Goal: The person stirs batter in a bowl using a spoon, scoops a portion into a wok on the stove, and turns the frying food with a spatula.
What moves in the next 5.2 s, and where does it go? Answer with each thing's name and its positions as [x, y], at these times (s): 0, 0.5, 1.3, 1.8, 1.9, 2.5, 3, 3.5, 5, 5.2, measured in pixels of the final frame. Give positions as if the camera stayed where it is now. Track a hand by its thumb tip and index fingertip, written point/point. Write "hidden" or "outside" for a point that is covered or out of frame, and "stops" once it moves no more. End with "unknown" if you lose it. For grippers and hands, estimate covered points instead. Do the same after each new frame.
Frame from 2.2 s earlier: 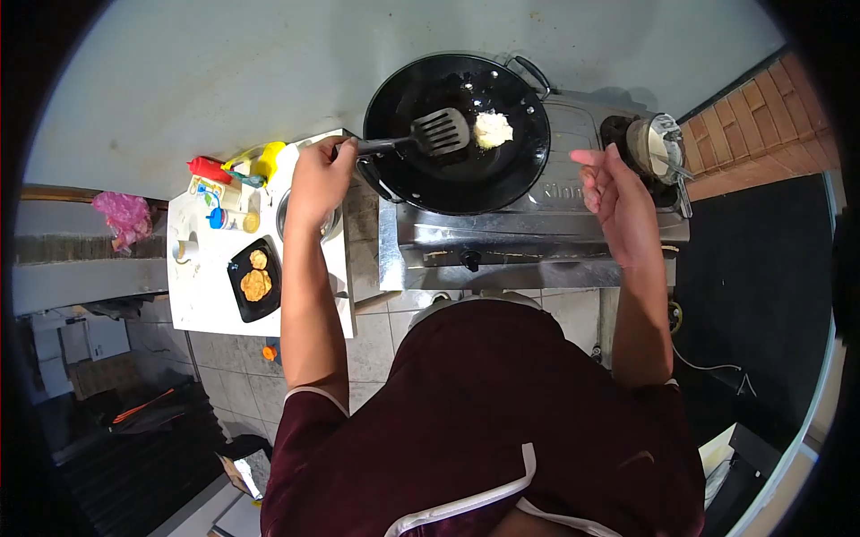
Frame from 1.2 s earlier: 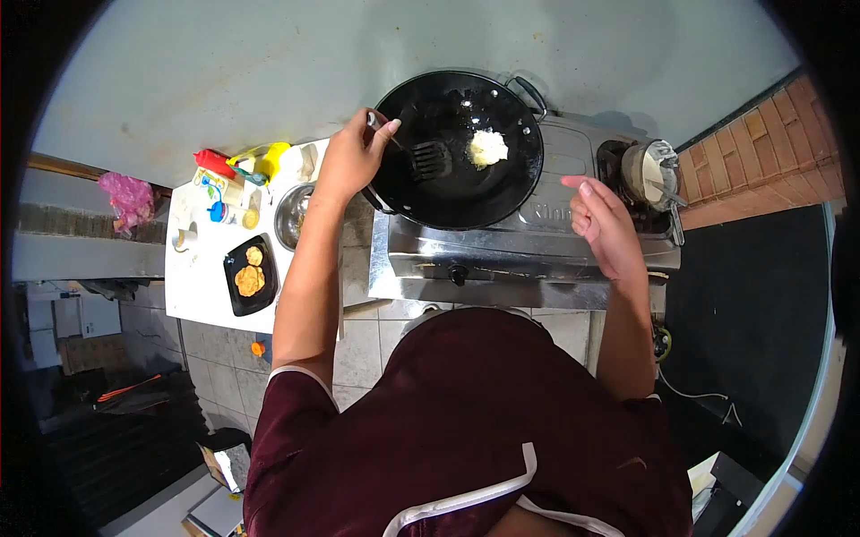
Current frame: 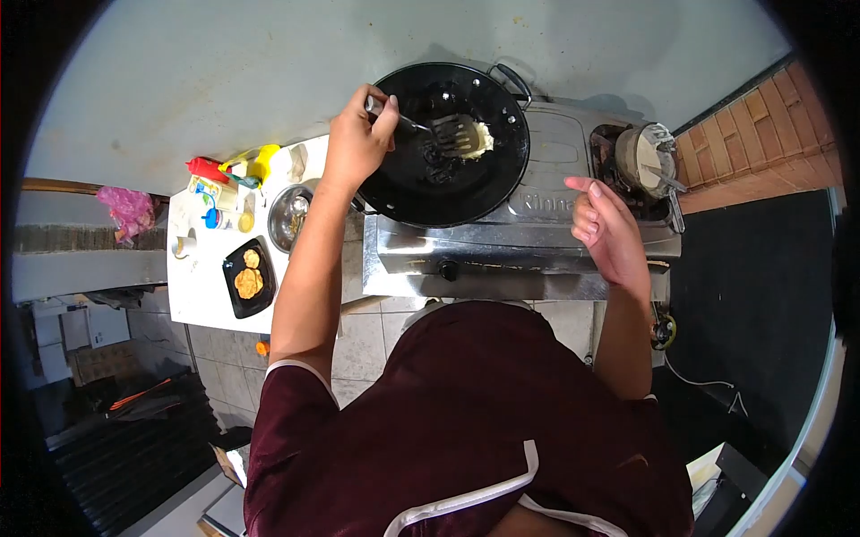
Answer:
slotted spatula: [431, 130] [428, 134] [416, 138] [401, 144] [397, 143] [402, 145] [423, 138] [421, 144] [400, 151] [433, 137]
left hand: [398, 103]/[388, 111] [397, 105]/[388, 113] [398, 108]/[386, 115] [376, 118]/[366, 125] [374, 118]/[363, 124] [388, 114]/[376, 118] [399, 106]/[388, 111] [394, 113]/[383, 116] [394, 119]/[383, 121] [399, 113]/[388, 117]

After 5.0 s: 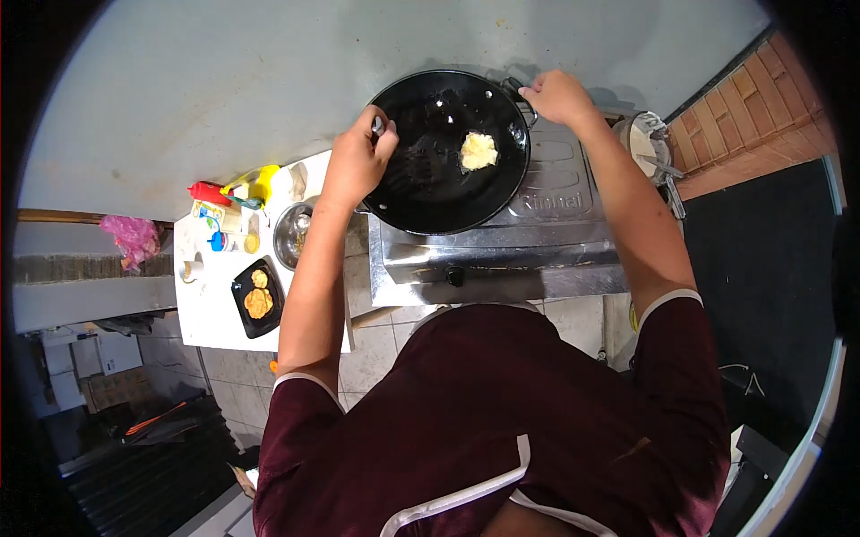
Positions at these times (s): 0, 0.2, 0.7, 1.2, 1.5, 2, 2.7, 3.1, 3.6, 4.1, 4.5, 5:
slotted spatula: [403, 156] [434, 138] [434, 140] [426, 147] [399, 157] [412, 158] [408, 163] [404, 162] [404, 155] [404, 153] [427, 146] [425, 148]
right hand: [524, 91]/[535, 93] [524, 90]/[535, 92] [523, 90]/[537, 94] [522, 90]/[537, 95] [525, 85]/[541, 93] [525, 82]/[544, 96] [524, 84]/[548, 104] [527, 85]/[549, 104] [525, 87]/[546, 95] stops

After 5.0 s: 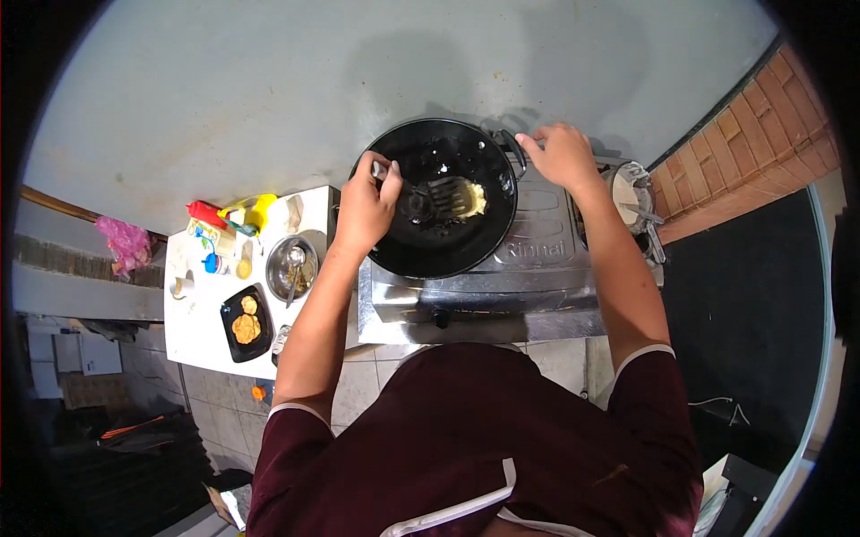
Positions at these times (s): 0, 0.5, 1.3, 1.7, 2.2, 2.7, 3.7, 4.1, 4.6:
slotted spatula: [425, 192] [408, 199] [408, 200] [427, 194] [422, 202] [413, 205] [387, 211] [403, 204] [410, 205]
left hand: [399, 168]/[388, 171] [400, 172]/[388, 173] [395, 174]/[383, 176] [395, 172]/[383, 175] [397, 177]/[386, 177] [393, 176]/[383, 177] [382, 183]/[372, 182] [383, 175]/[373, 177] [385, 176]/[377, 180]

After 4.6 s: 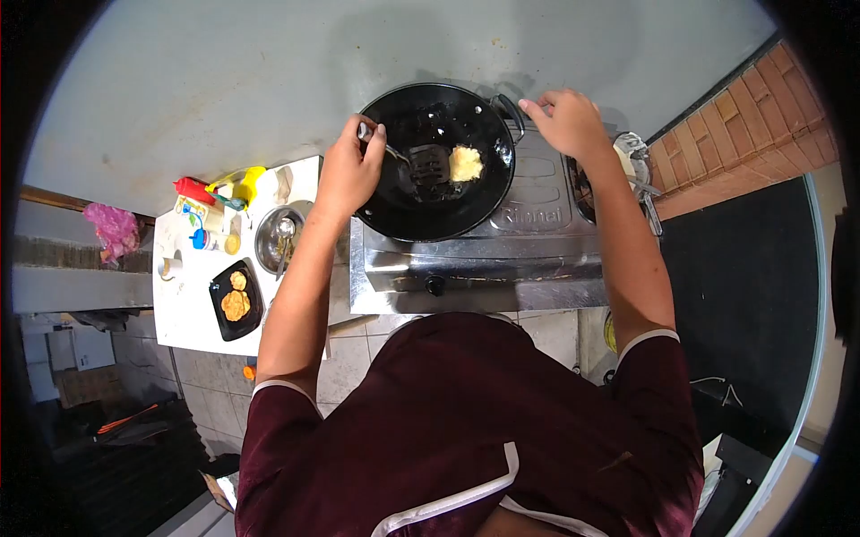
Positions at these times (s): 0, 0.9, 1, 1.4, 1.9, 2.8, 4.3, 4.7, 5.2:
slotted spatula: [408, 161] [343, 160] [378, 174] [393, 147] [449, 121] [467, 148] [453, 144] [450, 134] [457, 146]
pale yellow fritter: [465, 164] [465, 164] [465, 164] [465, 164] [465, 164] [464, 164] [452, 169] [440, 177] [439, 176]
left hand: [383, 130]/[374, 136] [330, 160]/[316, 139] [317, 160]/[307, 142] [325, 180]/[322, 194] [331, 187]/[326, 204] stops
right hand: [524, 104]/[544, 106] [345, 182]/[346, 168] [347, 175]/[349, 161] [374, 123]/[387, 114] [429, 61]/[449, 62] [428, 91]/[439, 81] [428, 89]/[439, 80] [428, 86]/[439, 79] [427, 98]/[436, 88]

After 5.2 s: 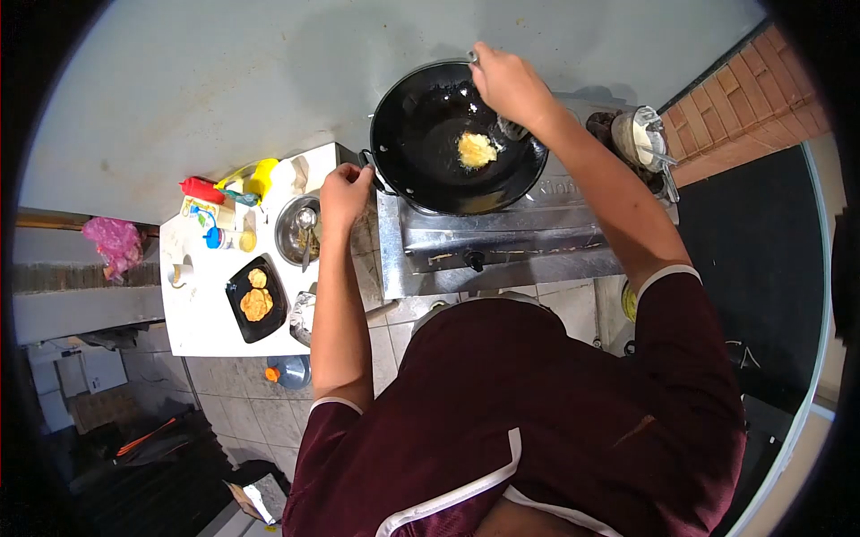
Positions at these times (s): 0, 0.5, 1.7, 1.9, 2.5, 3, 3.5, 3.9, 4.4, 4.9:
slotted spatula: [504, 115] [503, 122] [492, 108] [501, 92] [520, 127] [517, 133] [508, 132] [503, 136] [555, 164] hidden
pale yellow fritter: [476, 149] [474, 150] [459, 152] stops
left hand: [369, 166]/[361, 180] [371, 167]/[362, 179] [364, 168]/[359, 191] [360, 166]/[356, 189] [365, 167]/[362, 185] [370, 163]/[366, 180] [351, 177]/[354, 197] [354, 213]/[358, 224] [398, 274]/[397, 277] [477, 265]/[462, 275]
right hand: [472, 69]/[480, 60] [476, 69]/[483, 60] [476, 66]/[483, 59] [490, 61]/[498, 55] [527, 79]/[539, 90] [536, 96]/[546, 100] [537, 126]/[537, 118] [536, 135]/[534, 130] [529, 160]/[523, 151] [532, 172]/[530, 165]

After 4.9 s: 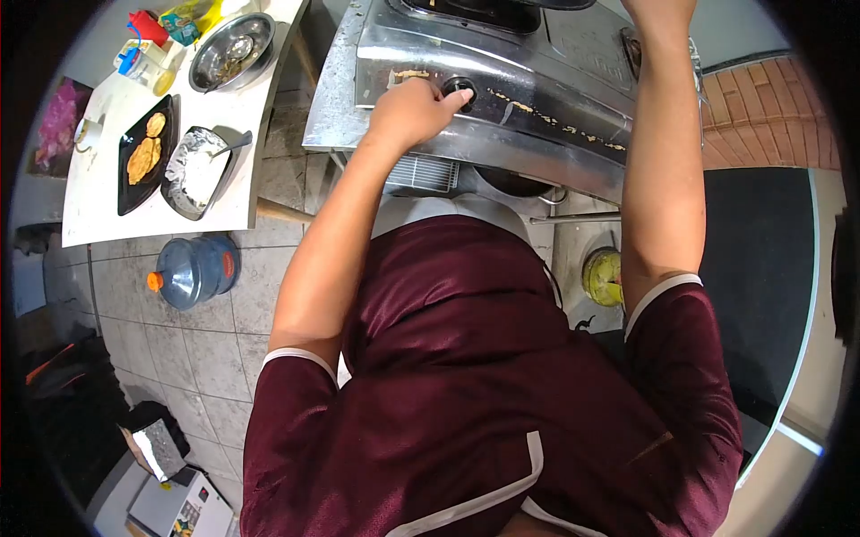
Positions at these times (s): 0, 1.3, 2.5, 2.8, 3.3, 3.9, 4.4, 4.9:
left hand: [468, 96]/[435, 119] [475, 101]/[445, 114] outside outside outside outside outside outside

